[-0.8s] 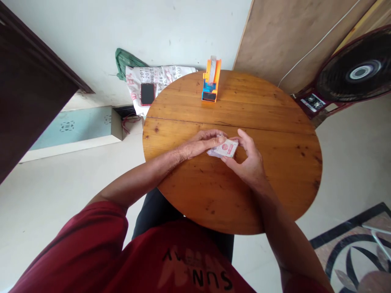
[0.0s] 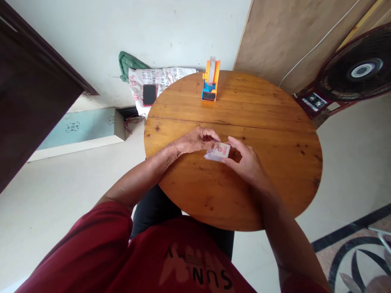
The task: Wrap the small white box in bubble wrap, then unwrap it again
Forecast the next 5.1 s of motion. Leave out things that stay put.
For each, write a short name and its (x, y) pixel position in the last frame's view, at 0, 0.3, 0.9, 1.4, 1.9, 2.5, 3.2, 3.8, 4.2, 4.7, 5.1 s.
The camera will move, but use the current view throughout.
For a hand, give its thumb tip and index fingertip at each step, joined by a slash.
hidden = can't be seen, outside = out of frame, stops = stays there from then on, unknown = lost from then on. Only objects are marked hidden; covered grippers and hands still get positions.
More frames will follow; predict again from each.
left hand: (222, 148)/(219, 144) (220, 148)/(218, 143) (218, 149)/(225, 144) (221, 150)/(225, 149) (219, 150)/(223, 148) (217, 146)/(222, 141) (216, 150)/(220, 143) (220, 148)/(219, 143) (220, 143)/(219, 140) (220, 146)/(214, 146) (209, 122)/(204, 126)
right hand: (222, 158)/(225, 137) (222, 160)/(224, 136) (221, 159)/(222, 138) (220, 158)/(221, 145) (219, 158)/(220, 145) (220, 159)/(222, 142) (223, 159)/(227, 138) (221, 156)/(224, 143) (222, 160)/(223, 137) (222, 157)/(222, 135) (228, 160)/(232, 132)

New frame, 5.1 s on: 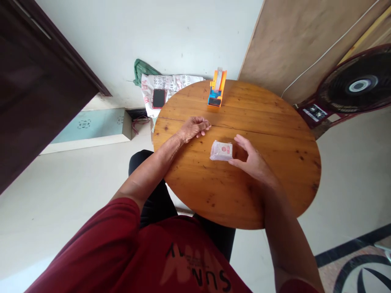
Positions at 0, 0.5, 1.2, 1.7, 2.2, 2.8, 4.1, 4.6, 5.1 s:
small white box with red logo: (224, 151) (223, 150) (228, 148) (229, 148) (228, 148) (227, 148) (222, 153) (222, 157) (213, 168)
bubble wrap sheet: (221, 151) (222, 151) (226, 148) (227, 149) (226, 148) (225, 149) (222, 154) (224, 157) (224, 162)
left hand: (214, 124)/(209, 127) (214, 139)/(215, 136) (214, 150)/(211, 146) (217, 153)/(216, 152) (217, 153)/(217, 153) (217, 152)/(219, 148) (220, 151)/(222, 144) (221, 162)/(226, 154) (228, 155)/(225, 156)
right hand: (230, 160)/(235, 135) (225, 161)/(230, 136) (227, 157)/(234, 134) (236, 156)/(232, 143) (235, 155)/(231, 144) (227, 156)/(227, 143) (232, 146)/(227, 148) (239, 144)/(236, 146) (255, 137)/(252, 140)

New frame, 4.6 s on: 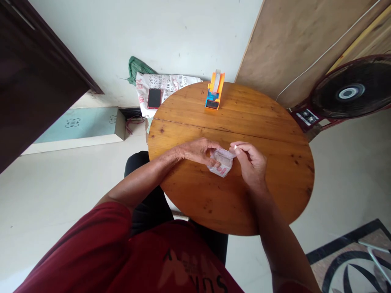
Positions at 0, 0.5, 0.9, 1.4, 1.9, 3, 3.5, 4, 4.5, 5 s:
small white box with red logo: (221, 164) (218, 153) stops
bubble wrap sheet: (222, 162) (221, 168) (220, 159) (217, 157) (227, 157) (225, 149) (222, 150) (213, 142) (216, 152) (218, 151)
left hand: (218, 167)/(223, 159) (226, 161)/(223, 161) (223, 144)/(217, 148) (229, 151)/(224, 149) (224, 132)/(221, 141) (213, 123)/(202, 129) (211, 133)/(208, 120) (204, 127)/(201, 115) (199, 129)/(198, 113) (211, 149)/(217, 134)
right hand: (238, 149)/(234, 152) (253, 142)/(250, 145) (261, 140)/(257, 140) (224, 154)/(229, 144) (249, 141)/(241, 149) (255, 140)/(249, 143) (246, 155)/(236, 154) (231, 171)/(229, 173) (231, 162)/(228, 149) (232, 157)/(231, 146)

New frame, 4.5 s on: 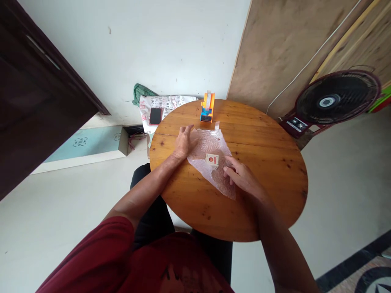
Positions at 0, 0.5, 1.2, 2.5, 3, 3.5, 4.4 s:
small white box with red logo: (212, 160) (212, 160) (212, 162) (258, 156) stops
bubble wrap sheet: (212, 160) (213, 158) (206, 164) (200, 163) (199, 164) (207, 166) (209, 165)
left hand: (195, 140)/(194, 127) (206, 157)/(211, 143) (197, 185)/(203, 152) (205, 183)/(210, 162) (207, 195)/(213, 165) (212, 179)/(209, 168) (226, 172)/(233, 160)
right hand: (226, 168)/(222, 157) (226, 163)/(225, 154) (213, 168)/(212, 155) (192, 177)/(185, 175) (205, 161)/(206, 161) (233, 165)/(232, 164) (208, 152)/(205, 145)

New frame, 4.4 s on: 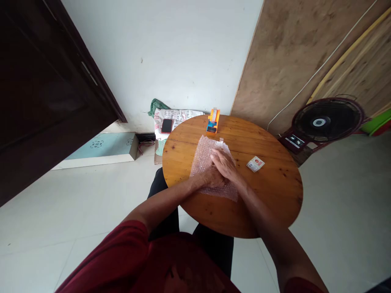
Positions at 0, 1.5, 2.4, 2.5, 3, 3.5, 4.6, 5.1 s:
small white box with red logo: (255, 164) (255, 164) (255, 164) (255, 164) (255, 164) (255, 164) (249, 159) (222, 169)
left hand: (229, 175)/(235, 166) (227, 190)/(231, 167) (221, 182)/(223, 165) (222, 183)/(223, 164) (221, 181)/(222, 163) (225, 189)/(230, 168) (226, 188)/(229, 168) (223, 187)/(228, 164)
right hand: (214, 156)/(212, 151) (231, 161)/(228, 155) (223, 179)/(223, 156) (223, 179)/(223, 156) (227, 174)/(228, 157) (234, 164)/(228, 158) (249, 160)/(250, 149) (226, 166)/(217, 162)

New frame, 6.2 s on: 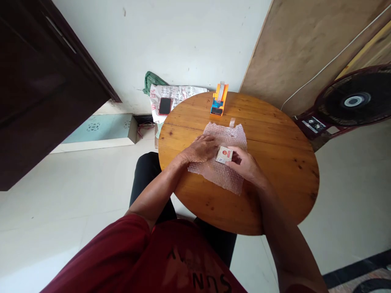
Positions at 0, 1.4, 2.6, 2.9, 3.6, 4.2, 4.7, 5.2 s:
bubble wrap sheet: (219, 157) (219, 157) (222, 157) (223, 156) (226, 147) stops
left hand: (215, 152)/(219, 149) (211, 153)/(219, 148) (205, 177)/(214, 170) (214, 169)/(216, 168) (222, 151)/(220, 150) (222, 150)/(219, 151) (218, 163)/(220, 164) (219, 161)/(220, 162)
right hand: (228, 162)/(225, 149) (225, 163)/(222, 148) (231, 161)/(226, 146) (234, 153)/(226, 146) (235, 156)/(234, 153) (259, 139)/(236, 150) (225, 163)/(225, 146) (224, 160)/(224, 146)

